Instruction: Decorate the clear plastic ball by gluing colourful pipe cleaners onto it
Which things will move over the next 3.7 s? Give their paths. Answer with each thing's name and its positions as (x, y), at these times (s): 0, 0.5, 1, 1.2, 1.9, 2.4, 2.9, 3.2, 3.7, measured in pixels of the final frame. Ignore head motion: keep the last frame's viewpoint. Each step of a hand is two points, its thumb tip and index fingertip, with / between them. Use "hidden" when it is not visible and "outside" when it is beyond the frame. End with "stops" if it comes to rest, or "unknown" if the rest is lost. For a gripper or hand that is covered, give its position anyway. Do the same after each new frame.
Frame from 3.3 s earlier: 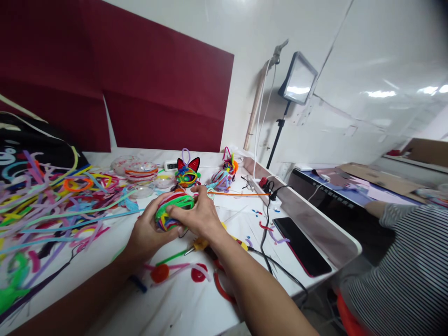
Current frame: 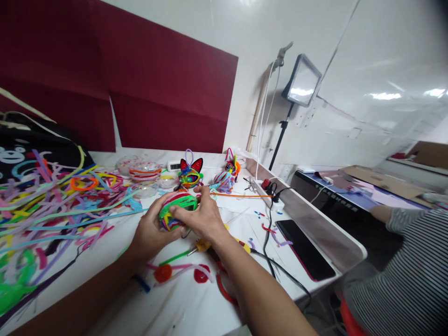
clear plastic ball decorated with colourful pipe cleaners: (178, 211) (179, 210) (173, 205) (169, 202) (170, 205) (172, 206) (168, 202) (169, 205) (162, 212)
left hand: (188, 222)/(176, 195) (187, 222)/(174, 193) (174, 208)/(172, 190) (164, 201)/(170, 190) (168, 204)/(172, 193) (169, 205)/(173, 193) (166, 200)/(167, 187) (168, 201)/(166, 188) (164, 212)/(160, 195)
right hand: (169, 209)/(192, 192) (168, 207)/(191, 189) (195, 180)/(191, 189) (197, 179)/(192, 192) (179, 221)/(190, 193) (181, 232)/(194, 199) (190, 317)/(186, 290) (185, 334)/(179, 311) (188, 325)/(184, 306)

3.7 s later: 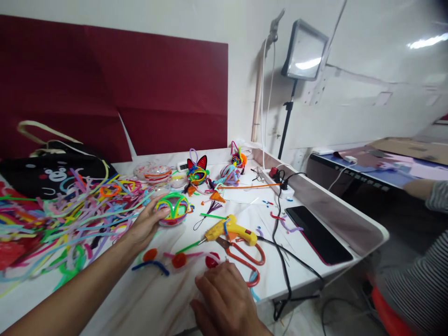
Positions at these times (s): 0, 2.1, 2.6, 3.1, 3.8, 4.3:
left hand: (173, 209)/(170, 194) (175, 214)/(174, 200) stops

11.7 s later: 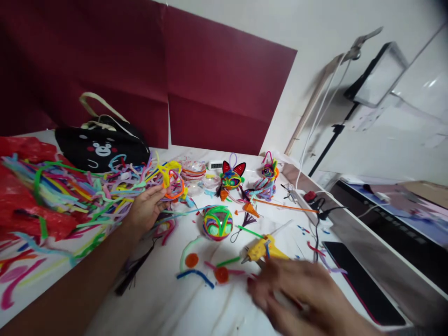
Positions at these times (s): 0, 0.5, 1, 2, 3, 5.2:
tangle of bent yellow and orange pipe cleaners: (171, 180) (177, 189) (176, 193) (178, 200) (186, 207) (186, 207)
left hand: (169, 192)/(166, 189) (176, 193)/(174, 192) (173, 193)/(172, 193) (176, 196)/(174, 197) (63, 184)/(53, 186) unknown

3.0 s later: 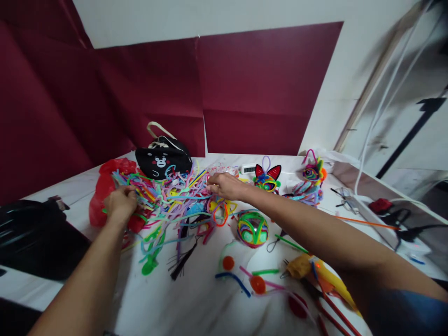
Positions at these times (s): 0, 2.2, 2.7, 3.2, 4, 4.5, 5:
long yellow pipe cleaner: hidden hidden hidden hidden (244, 160) (259, 166) (260, 158)
right hand: (207, 188)/(209, 190) (264, 186)/(256, 183) (269, 198)/(262, 198) (266, 210)/(259, 210) (301, 204)/(299, 202) (294, 210)/(295, 210) (285, 212)/(284, 208)

